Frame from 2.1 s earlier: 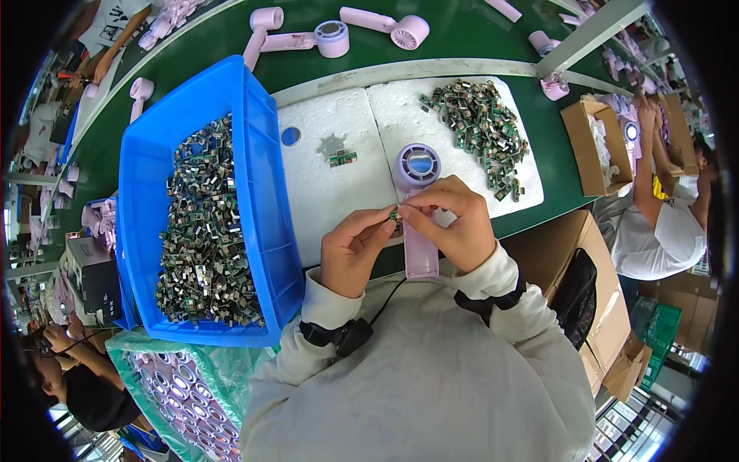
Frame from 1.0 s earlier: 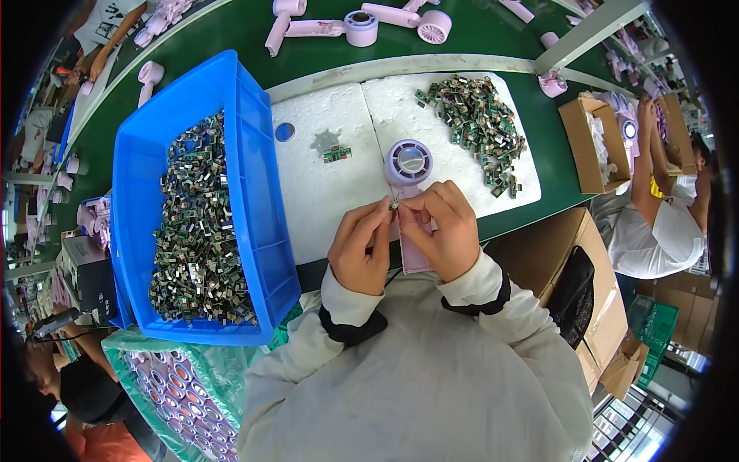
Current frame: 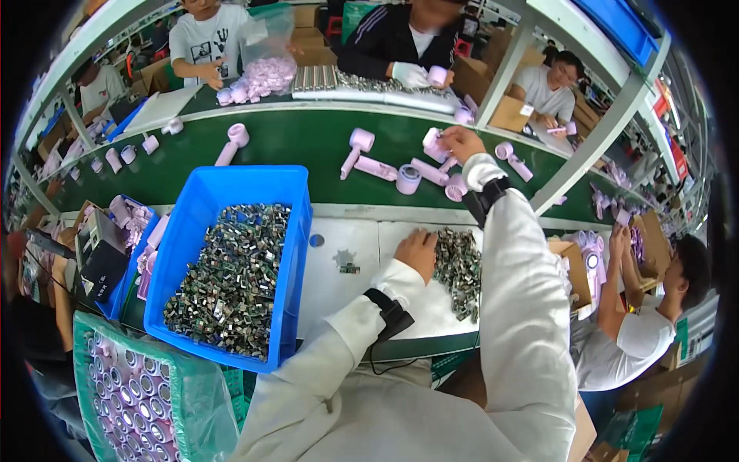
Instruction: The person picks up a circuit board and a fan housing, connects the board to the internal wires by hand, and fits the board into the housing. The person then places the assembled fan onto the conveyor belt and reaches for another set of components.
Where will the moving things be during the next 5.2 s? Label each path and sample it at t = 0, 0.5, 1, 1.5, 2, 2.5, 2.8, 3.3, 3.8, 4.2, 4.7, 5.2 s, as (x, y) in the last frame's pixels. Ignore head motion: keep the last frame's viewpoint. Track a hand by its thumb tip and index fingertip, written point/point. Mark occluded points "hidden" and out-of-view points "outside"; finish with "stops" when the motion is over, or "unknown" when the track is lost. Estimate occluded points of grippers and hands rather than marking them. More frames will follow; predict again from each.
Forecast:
pink handheld fan housing: (436, 146) (394, 130) (394, 130) (394, 130) (394, 130) (394, 130) (394, 130) (394, 130) (394, 130) hidden hidden hidden
pink handheld fan housing: (441, 178) (447, 178) (409, 244) (396, 293) (402, 294) (393, 315) (386, 310) (400, 315) (400, 314) (397, 316) (398, 312) (396, 320)
small green circuit board: hidden hidden hidden (344, 311) (354, 310) (358, 310) (360, 310) (367, 320) (370, 315) (362, 325) (370, 314) (376, 320)
left hand: (427, 253)/(432, 233) (412, 268)/(417, 260) (351, 310)/(349, 302) (348, 314)/(344, 304) (354, 317)/(353, 305) (369, 331)/(375, 327) (363, 316)/(365, 306) (377, 327)/(376, 312) (383, 319)/(381, 306) (374, 326)/(372, 313) (368, 324)/(372, 303) (367, 328)/(373, 313)
right hand: (441, 140)/(439, 139) (455, 192)/(464, 175) (445, 256)/(442, 221) (425, 297)/(421, 276) (397, 309)/(391, 299) (387, 326)/(382, 317) (382, 329)/(377, 319) (387, 324)/(388, 315) (391, 321)/(388, 309) (386, 325)/(386, 310) (390, 325)/(391, 305) (389, 330)/(393, 308)

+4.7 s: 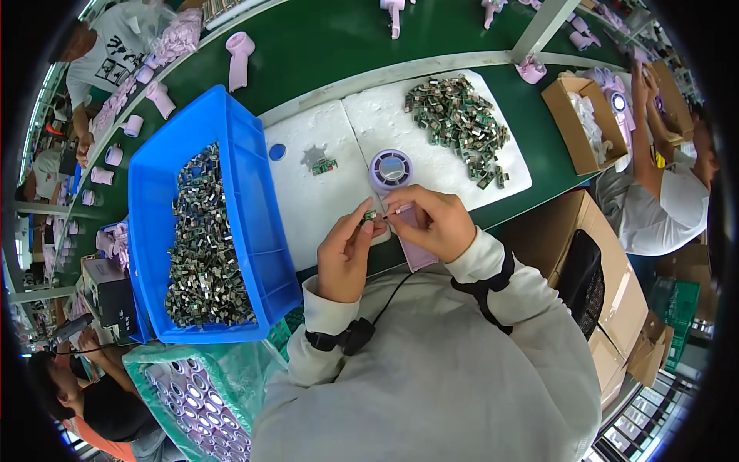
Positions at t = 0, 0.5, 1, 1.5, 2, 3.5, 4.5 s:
pink handheld fan housing: (401, 206) (404, 216) (400, 222) (391, 207) (392, 214) (372, 196) outside
pink handheld fan housing: (394, 14) (394, 14) (394, 14) (394, 14) (394, 14) (394, 14) (476, 13)
small green circuit board: (371, 216) (379, 223) (382, 238) (373, 217) (377, 223) (377, 211) hidden
small green circuit board: (323, 166) (323, 166) (323, 166) (323, 166) (323, 166) (323, 166) (351, 205)
left hand: (372, 229)/(370, 202) (373, 234)/(374, 213) (375, 248)/(381, 230) (369, 231)/(370, 211) (373, 236)/(373, 215) (375, 233)/(370, 207) (358, 209)/(352, 187)
right hand: (399, 223)/(391, 198) (399, 230)/(393, 203) (399, 238)/(397, 203) (398, 230)/(392, 214) (399, 236)/(389, 216) (392, 222)/(396, 209) (476, 21)/(486, 22)

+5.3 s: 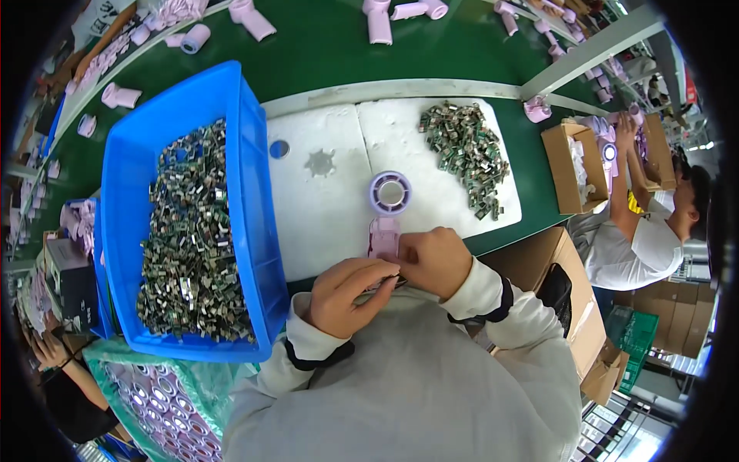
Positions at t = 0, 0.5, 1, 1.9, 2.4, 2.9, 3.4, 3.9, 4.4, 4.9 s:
pink handheld fan housing: (387, 216) (382, 226) (408, 220) (387, 227) (385, 231) (394, 246) (396, 238) stops
small green circuit board: (367, 261) (378, 293) (340, 235) (360, 224) (368, 234) (382, 251) (369, 240) (366, 234) (369, 232) (374, 236)
left hand: (386, 279)/(387, 261) (391, 292)/(395, 278) (347, 248)/(341, 229) (359, 236)/(354, 213) (360, 244)/(365, 223) (374, 263)/(381, 245) (365, 250)/(369, 230) stops
right hand: (392, 262)/(397, 251) (381, 239)/(370, 228) (367, 226)/(375, 215) (382, 224)/(383, 217) (386, 236)/(385, 227) (396, 253)/(395, 241) (394, 250)/(391, 241) (397, 258)/(389, 252) (390, 237)/(387, 224) (392, 240)/(386, 227)

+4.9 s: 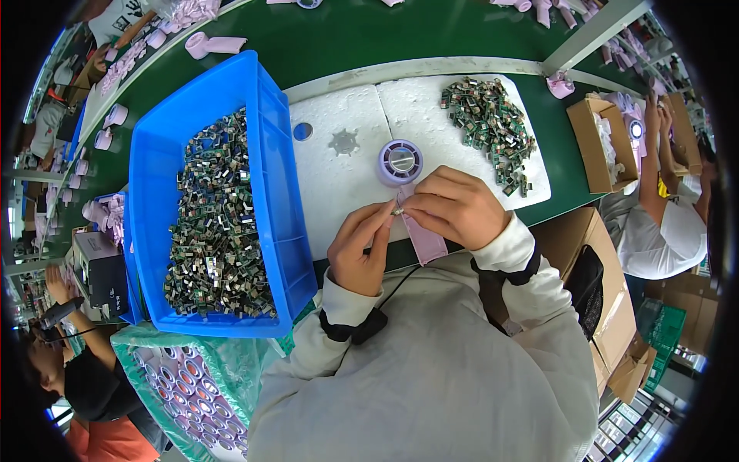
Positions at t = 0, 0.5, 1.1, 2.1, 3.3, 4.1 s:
pink handheld fan housing: (410, 199) (407, 194) (438, 30) hidden hidden hidden
pink handheld fan housing: outside outside outside outside (406, 186) (414, 186)
small green circuit board: (397, 210) (394, 201) (437, 10) hidden hidden hidden
small green circuit board: hidden hidden hidden (415, 168) (346, 195) (346, 195)
left hand: (385, 223)/(389, 201) (389, 223)/(390, 196) (479, 195)/(479, 168) (411, 187)/(402, 174) (384, 232)/(392, 215) (382, 214)/(380, 189)
right hand: (416, 215)/(409, 201) (407, 214)/(405, 201) (447, 13)/(442, 14) outside/(422, 1) (408, 200)/(395, 190) (406, 205)/(402, 196)

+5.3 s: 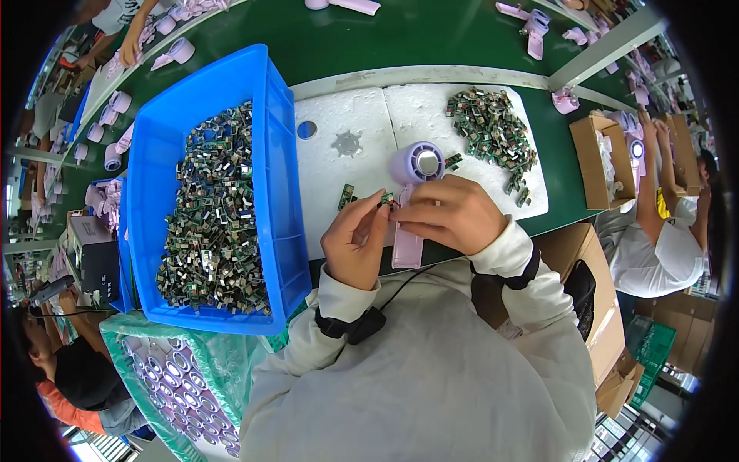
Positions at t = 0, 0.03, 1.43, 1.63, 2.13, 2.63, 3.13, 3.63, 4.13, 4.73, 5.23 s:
pink handheld fan housing: (412, 199) (413, 198) (420, 192) (415, 194) (419, 185) (426, 191) (424, 193) (418, 183) (406, 5) outside outside
pink handheld fan housing: (176, 53) (176, 53) (176, 53) (176, 53) (176, 53) (176, 53) (176, 53) (176, 53) (176, 53) (169, 23) (264, 19)
small green circuit board: (387, 199) (388, 199) (391, 196) (389, 193) (394, 192) (404, 202) (402, 203) (397, 194) outside hidden hidden
left hand: (383, 213)/(380, 190) (384, 213)/(381, 190) (387, 209)/(387, 189) (384, 205)/(384, 188) (389, 203)/(388, 185) (391, 210)/(394, 190) (394, 216)/(399, 194) (385, 209)/(384, 183) (362, 211)/(359, 189) (376, 214)/(376, 191) (358, 210)/(354, 194)
right hand: (417, 223)/(400, 209) (418, 222)/(401, 211) (410, 215)/(409, 199) (403, 215)/(406, 203) (413, 195)/(414, 183) (420, 201)/(420, 191) (417, 210)/(417, 201) (415, 184)/(415, 176) (402, 3)/(406, 4) (280, 24)/outside (416, 32)/outside

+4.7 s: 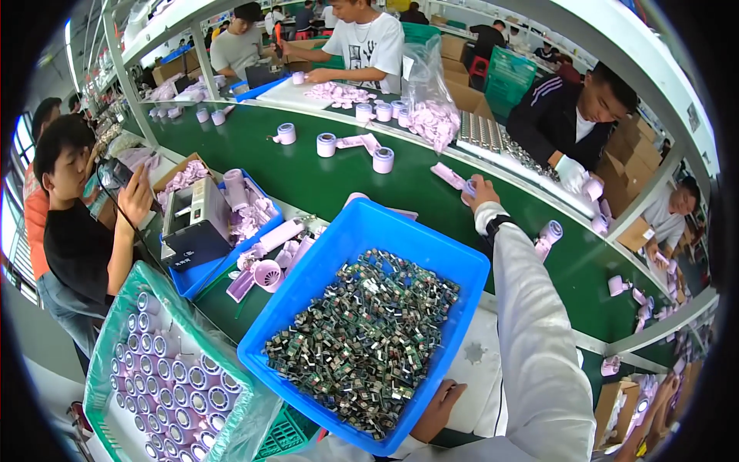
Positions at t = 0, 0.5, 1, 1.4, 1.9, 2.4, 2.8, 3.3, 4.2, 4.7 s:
pink handheld fan housing: (460, 182) (532, 300) (493, 407) (483, 405) (483, 405) (484, 410) stops
small green circuit board: hidden hidden hidden hidden (458, 399) (466, 404) (472, 417) (470, 416) (473, 416) (474, 410)
left hand: (451, 400)/(464, 386) (448, 394)/(456, 383) (447, 421)/(457, 412) (445, 434)/(460, 427) (451, 408)/(456, 393) (452, 409)/(462, 395) (454, 421)/(469, 411) stops
right hand: (460, 197)/(472, 176) (561, 305)/(563, 265) (494, 414)/(491, 399) (467, 420)/(464, 409) (466, 411)/(470, 404) (468, 413)/(474, 407) (471, 423)/(476, 416) (469, 424)/(473, 418) (474, 421)/(478, 420) (469, 417)/(473, 414)

